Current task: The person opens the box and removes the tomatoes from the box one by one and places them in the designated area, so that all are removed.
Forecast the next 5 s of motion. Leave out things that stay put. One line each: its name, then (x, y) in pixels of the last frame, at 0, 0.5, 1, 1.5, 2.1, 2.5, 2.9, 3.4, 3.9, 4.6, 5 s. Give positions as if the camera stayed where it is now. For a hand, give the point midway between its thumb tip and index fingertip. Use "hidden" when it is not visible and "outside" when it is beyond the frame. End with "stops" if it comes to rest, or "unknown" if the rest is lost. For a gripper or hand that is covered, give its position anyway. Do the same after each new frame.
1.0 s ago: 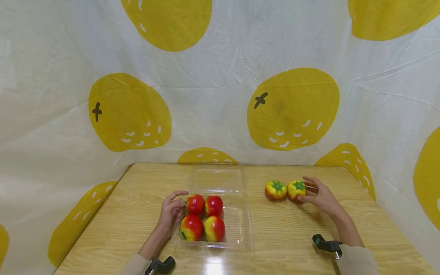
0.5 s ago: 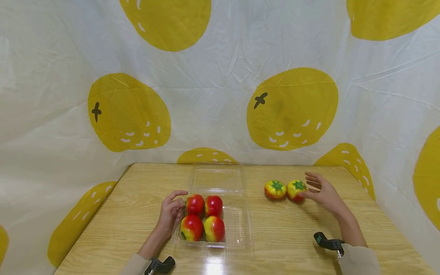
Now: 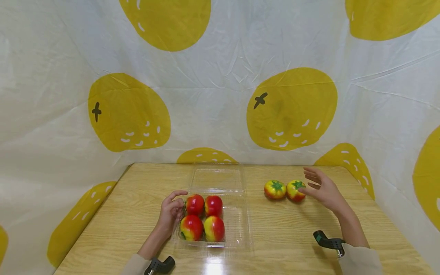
right hand: (306, 179) (302, 176) (298, 174) (293, 174) (289, 175) (284, 177) (281, 178) (266, 182) (242, 183) (222, 192) (216, 197)

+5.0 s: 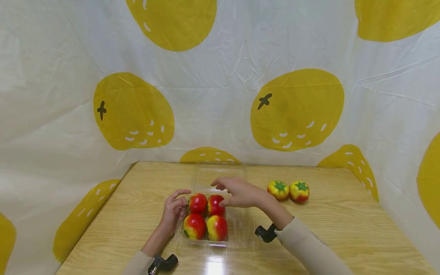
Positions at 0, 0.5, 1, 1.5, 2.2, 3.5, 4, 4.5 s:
red and yellow tomato: (216, 205) (216, 205) (216, 204) (217, 204) (217, 203) (229, 196) (236, 192) (245, 191)
right hand: (220, 197) (218, 205) (216, 205) (217, 203) (218, 201) (231, 193) (240, 190) (251, 192)

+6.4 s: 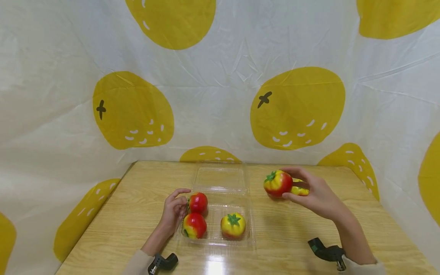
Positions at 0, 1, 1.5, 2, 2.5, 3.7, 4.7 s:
red and yellow tomato: (278, 183) (287, 180) (291, 179) (296, 177) (300, 177) (311, 174) (321, 175)
right hand: (287, 184) (297, 181) (300, 179) (305, 179) (309, 177) (323, 176) (332, 175)

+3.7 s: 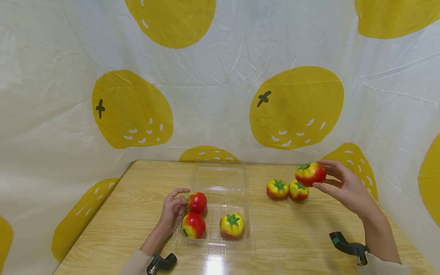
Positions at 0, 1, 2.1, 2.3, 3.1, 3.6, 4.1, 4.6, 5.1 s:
red and yellow tomato: (311, 174) (320, 174) (326, 176) (326, 176) (327, 182) (323, 185) (323, 187) stops
right hand: (322, 176) (332, 175) (336, 177) (337, 178) (336, 182) (332, 187) (332, 190) stops

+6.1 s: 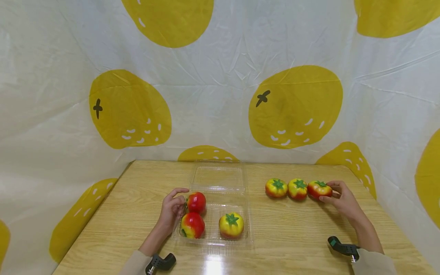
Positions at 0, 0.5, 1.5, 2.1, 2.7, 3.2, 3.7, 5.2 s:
right hand: (330, 192) (331, 190) (329, 190) (330, 189) (334, 185) (333, 178) (331, 174) (313, 172)

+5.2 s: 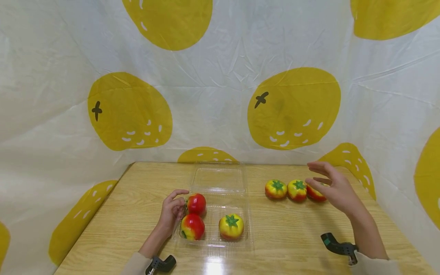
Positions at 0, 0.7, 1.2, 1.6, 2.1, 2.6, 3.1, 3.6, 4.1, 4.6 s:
right hand: (313, 173) (303, 174) (296, 177) (287, 181) (267, 189) (250, 197) (240, 202) (236, 212) (236, 217) (231, 220)

